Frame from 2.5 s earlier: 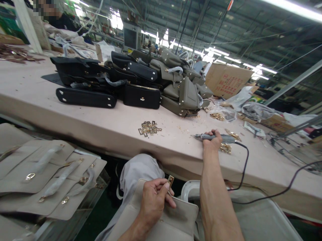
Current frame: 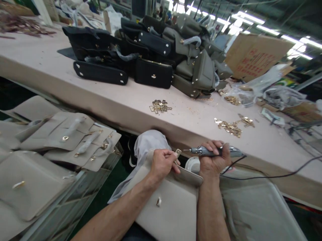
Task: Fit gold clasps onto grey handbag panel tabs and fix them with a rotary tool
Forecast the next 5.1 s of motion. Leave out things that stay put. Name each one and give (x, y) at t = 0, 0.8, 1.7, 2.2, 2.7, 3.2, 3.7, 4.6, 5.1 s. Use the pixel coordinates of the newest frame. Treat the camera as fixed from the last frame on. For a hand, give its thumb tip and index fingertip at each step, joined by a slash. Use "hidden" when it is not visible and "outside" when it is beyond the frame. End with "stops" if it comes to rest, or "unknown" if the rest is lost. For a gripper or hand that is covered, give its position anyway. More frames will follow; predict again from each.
grey corded rotary tool: (215, 151) (214, 154) (215, 156) (216, 157) (218, 157) (221, 158) (227, 154) (239, 150) (243, 130)
grey handbag panel: (166, 199) (165, 202) (165, 201) (166, 201) (166, 201) (166, 201) (166, 202) (164, 203) (167, 193)
left hand: (179, 153)/(178, 160) (181, 154)/(178, 163) (181, 155)/(178, 163) (182, 155)/(179, 164) (182, 156)/(179, 164) (182, 156)/(180, 164) (183, 158)/(181, 163) stops
right hand: (227, 145)/(223, 146) (223, 147)/(220, 148) (222, 149)/(220, 150) (223, 151)/(221, 151) (226, 153)/(223, 153) (227, 151)/(223, 151) (209, 145)/(211, 149) (218, 148)/(218, 150) (248, 120)/(245, 124)

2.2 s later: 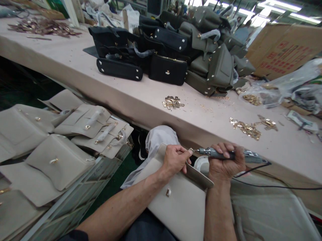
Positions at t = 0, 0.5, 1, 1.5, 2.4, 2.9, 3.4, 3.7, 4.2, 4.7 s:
grey corded rotary tool: (230, 155) (232, 156) (235, 157) (245, 151) (260, 146) (263, 131) (246, 125) stops
grey handbag panel: (175, 191) (175, 192) (175, 192) (175, 193) (173, 193) (176, 185) (178, 180) stops
right hand: (239, 150)/(236, 151) (241, 152)/(238, 152) (243, 150)/(239, 150) (224, 141)/(227, 145) (235, 143)/(235, 146) (271, 119)/(267, 124) (248, 115)/(250, 121) (246, 116)/(248, 120) stops

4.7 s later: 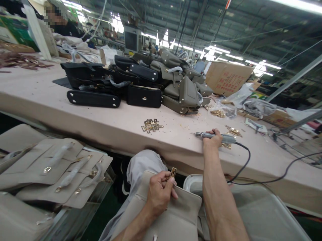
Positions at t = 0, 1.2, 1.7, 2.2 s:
grey corded rotary tool: (217, 137) (223, 144) (215, 174) (211, 179)
grey handbag panel: (165, 218) (161, 229) (163, 236) (162, 239)
right hand: (214, 129)/(217, 132) (222, 134)/(224, 138) (207, 164)/(213, 168) (199, 167)/(206, 173)

